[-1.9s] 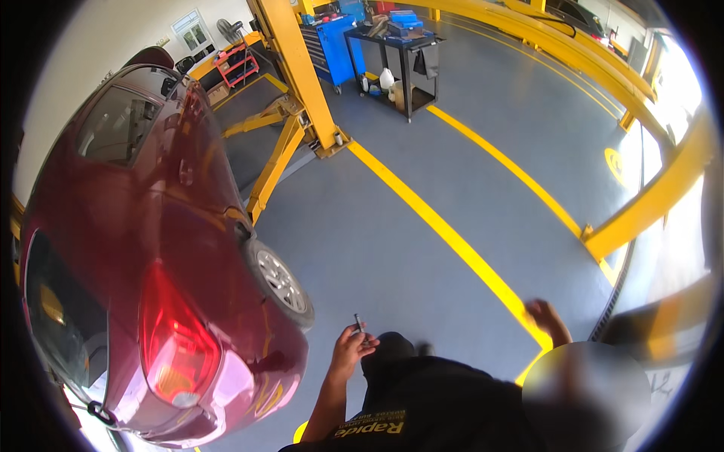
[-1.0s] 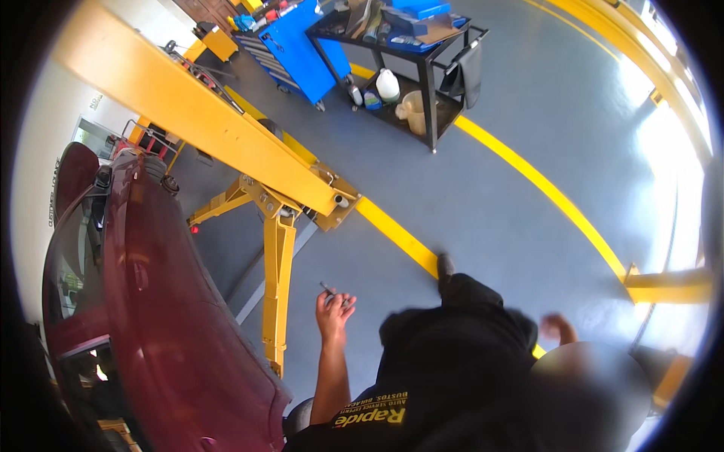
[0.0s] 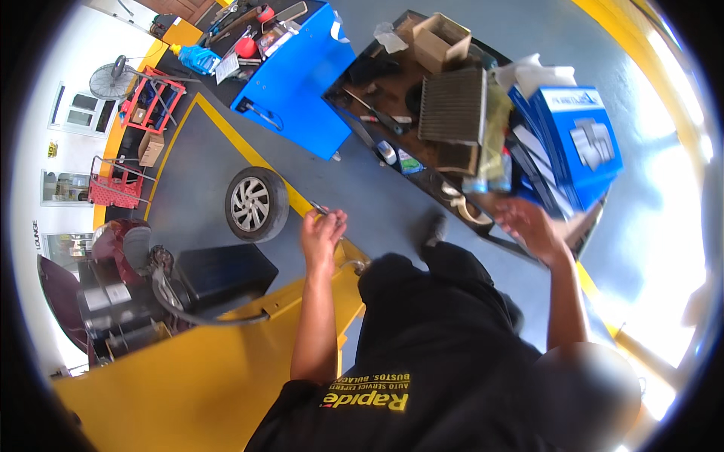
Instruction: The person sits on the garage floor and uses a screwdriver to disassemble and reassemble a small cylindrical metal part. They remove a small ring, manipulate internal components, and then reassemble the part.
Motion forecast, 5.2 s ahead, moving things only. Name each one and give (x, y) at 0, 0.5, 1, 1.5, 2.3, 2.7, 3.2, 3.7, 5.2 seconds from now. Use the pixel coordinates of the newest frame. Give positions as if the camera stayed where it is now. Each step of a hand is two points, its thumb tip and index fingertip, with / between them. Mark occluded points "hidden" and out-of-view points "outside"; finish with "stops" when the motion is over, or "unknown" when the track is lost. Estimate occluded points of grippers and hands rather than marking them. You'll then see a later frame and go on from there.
small cylindrical metal pin: (322, 211) (324, 127) (307, 129) (304, 131) (350, 94) (362, 80) (323, 67) (280, 57) (319, 105)
dark metal brake caliper bracket: (368, 70) (368, 70) (375, 74) (389, 77) (394, 75) (390, 72) (330, 98) (399, 105) (337, 115)
left hand: (332, 215)/(326, 210) (324, 128)/(326, 127) (304, 134)/(308, 131) (303, 137)/(307, 134) (350, 97)/(353, 96) (356, 81)/(360, 85) (322, 93)/(328, 102) (270, 57)/(279, 71) (298, 105)/(321, 96)
right hand: (506, 214)/(498, 206) (366, 88)/(374, 75) (378, 81)/(386, 76) (376, 93)/(376, 92) (401, 71)/(399, 73) (402, 54)/(392, 67) (334, 114)/(351, 99) (413, 70)/(413, 84) (332, 114)/(351, 110)

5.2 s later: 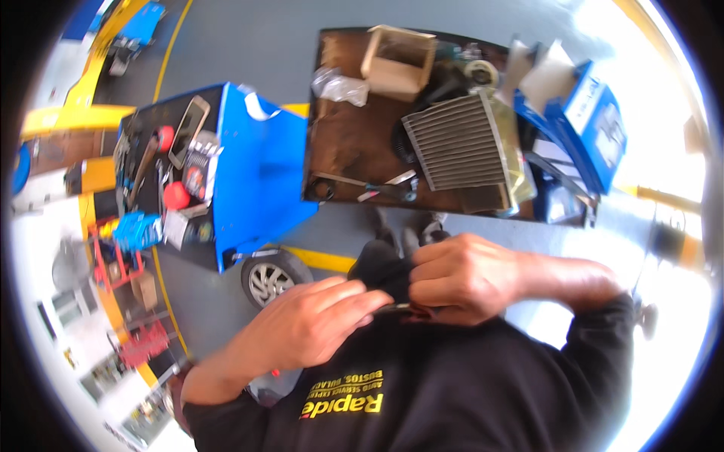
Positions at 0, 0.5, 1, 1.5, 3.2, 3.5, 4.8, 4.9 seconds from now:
small cylindrical metal pin: (391, 307) (320, 236) (330, 236) (551, 248) (648, 350) (643, 368) (636, 384) (635, 383)
screwdriver with black and teal handle: (368, 186) (368, 186) (383, 184) (575, 284) (639, 362) (641, 371) (635, 386) (634, 386)
dark metal brake caliper bracket: (423, 310) (390, 143) (380, 135) hidden hidden hidden hidden hidden
left hand: (365, 318)/(383, 294) (315, 249)/(323, 243) (335, 243)/(337, 237) (550, 261)/(555, 229) (649, 351)/(645, 351) (644, 369)/(642, 368) (637, 384)/(635, 384) (636, 384)/(634, 383)
right hand: (421, 316)/(436, 299) (386, 143)/(385, 124) (404, 200)/(403, 181) (576, 308)/(579, 285) (641, 364)/(643, 358) (641, 373)/(641, 371) (633, 390)/(635, 386) (632, 389)/(635, 385)

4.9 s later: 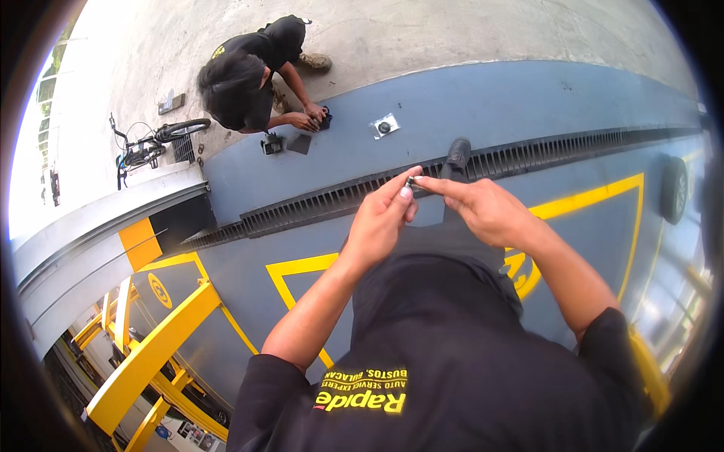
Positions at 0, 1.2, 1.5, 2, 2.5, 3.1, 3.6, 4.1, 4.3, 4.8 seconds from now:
small cylindrical metal pin: (408, 189) (400, 81) (386, 77) (382, 67) (385, 72) (386, 69) (384, 71) stops
screwdriver with black and teal handle: (428, 190) (399, 85) (396, 77) (391, 69) (395, 74) (392, 73) (394, 71) (398, 74) (396, 74) (396, 68)
left hand: (408, 187)/(416, 168) (397, 80)/(398, 78) (387, 74)/(390, 71) (381, 66)/(387, 63) (385, 71)/(389, 66) (386, 70)/(389, 64) (384, 68)/(387, 62) (388, 71)/(394, 67) (388, 73)/(393, 67) (383, 68)/(387, 67)
right hand: (454, 199)/(423, 177) (400, 86)/(396, 83) (399, 79)/(392, 74) (395, 71)/(387, 66) (399, 75)/(390, 70) (397, 76)/(390, 68) (397, 73)/(389, 67) (401, 75)/(393, 71) (400, 75)/(391, 71) (400, 69)/(393, 64)

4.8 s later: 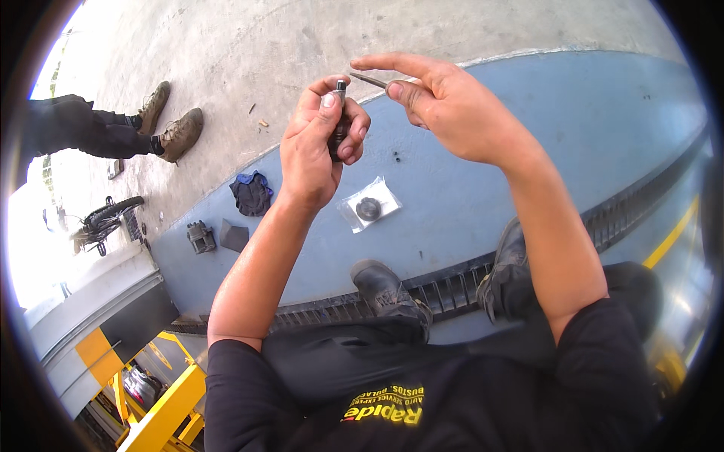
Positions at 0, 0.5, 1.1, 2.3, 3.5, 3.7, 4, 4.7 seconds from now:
small cylindrical metal pin: (339, 113) (346, 100) (349, 101) (350, 106) (350, 98) (361, 95) (349, 95) (347, 102)
screwdriver with black and teal handle: (380, 84) (382, 95) (370, 109) (448, 103) (438, 114) (441, 118) (435, 116) (433, 115)
left hand: (332, 90)/(348, 81) (340, 87)/(352, 75) (348, 99)/(352, 88) (340, 85)/(354, 90) (340, 81)/(351, 79) (345, 77)/(354, 76) (337, 71)/(345, 74) (338, 85)/(349, 81)
right hand: (394, 87)/(366, 69) (394, 101)/(374, 87) (387, 115)/(367, 96) (389, 91)/(369, 80) (390, 94)/(359, 78) (391, 93)/(362, 78) (376, 87)/(361, 72) (385, 97)/(357, 82)

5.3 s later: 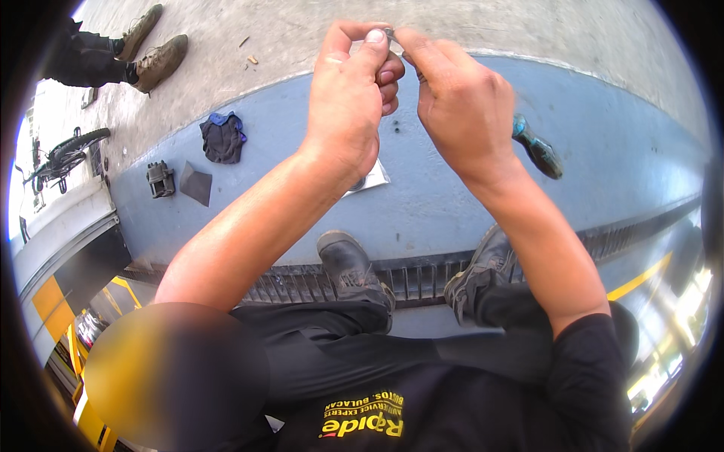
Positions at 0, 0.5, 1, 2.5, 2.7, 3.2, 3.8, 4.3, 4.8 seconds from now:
small cylindrical metal pin: (386, 45) (381, 35) (382, 42) (386, 123) (385, 125) (392, 130) (371, 125) (354, 116) (349, 110)
screwdriver with black and teal handle: (492, 111) (481, 96) (472, 98) (473, 144) (474, 146) (459, 149) (468, 135) (411, 109) (393, 120)
left hand: (380, 33)/(384, 36) (375, 31)/(379, 28) (377, 35)/(380, 33) (387, 119)/(387, 124) (385, 122)/(384, 131) (392, 131)/(397, 131) (370, 133)/(376, 124) (346, 122)/(366, 115) (345, 120)/(363, 109)
right hand: (430, 66)/(398, 35) (408, 58)/(388, 17) (416, 61)/(387, 21) (406, 122)/(394, 114) (406, 124)/(398, 118) (420, 124)/(420, 123) (440, 105)/(442, 117) (412, 121)/(415, 122) (414, 130)/(403, 122)

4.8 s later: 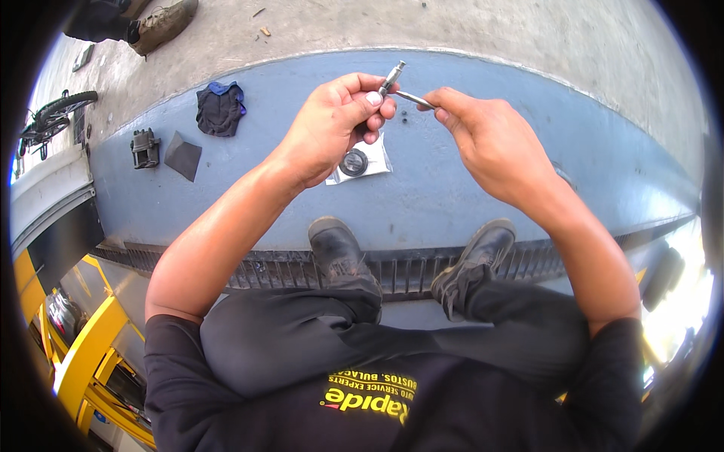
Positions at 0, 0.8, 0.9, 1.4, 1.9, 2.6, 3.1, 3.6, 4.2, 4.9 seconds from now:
small cylindrical metal pin: (385, 88) (382, 66) (380, 63) (383, 66) (388, 65) (383, 77) (377, 66) (371, 64) (368, 65) (335, 55)
screwdriver with black and teal handle: (428, 105) (463, 122) (462, 120) (431, 74) (482, 110) (424, 94) (410, 92) (468, 124) (466, 134) (455, 109)
left hand: (381, 96)/(396, 89) (384, 76)/(391, 66) (389, 78)/(395, 66) (379, 65)/(399, 59) (385, 64)/(394, 62) (378, 68)/(385, 71) (367, 62)/(363, 74) (355, 61)/(370, 66) (357, 63)/(358, 66) (321, 55)/(336, 57)
right hand: (449, 117)/(435, 109) (440, 103)/(407, 73) (438, 99)/(408, 72) (443, 79)/(422, 63) (448, 90)/(421, 62) (436, 86)/(424, 88) (422, 95)/(422, 101) (415, 98)/(409, 92) (407, 100)/(388, 78) (424, 59)/(396, 62)

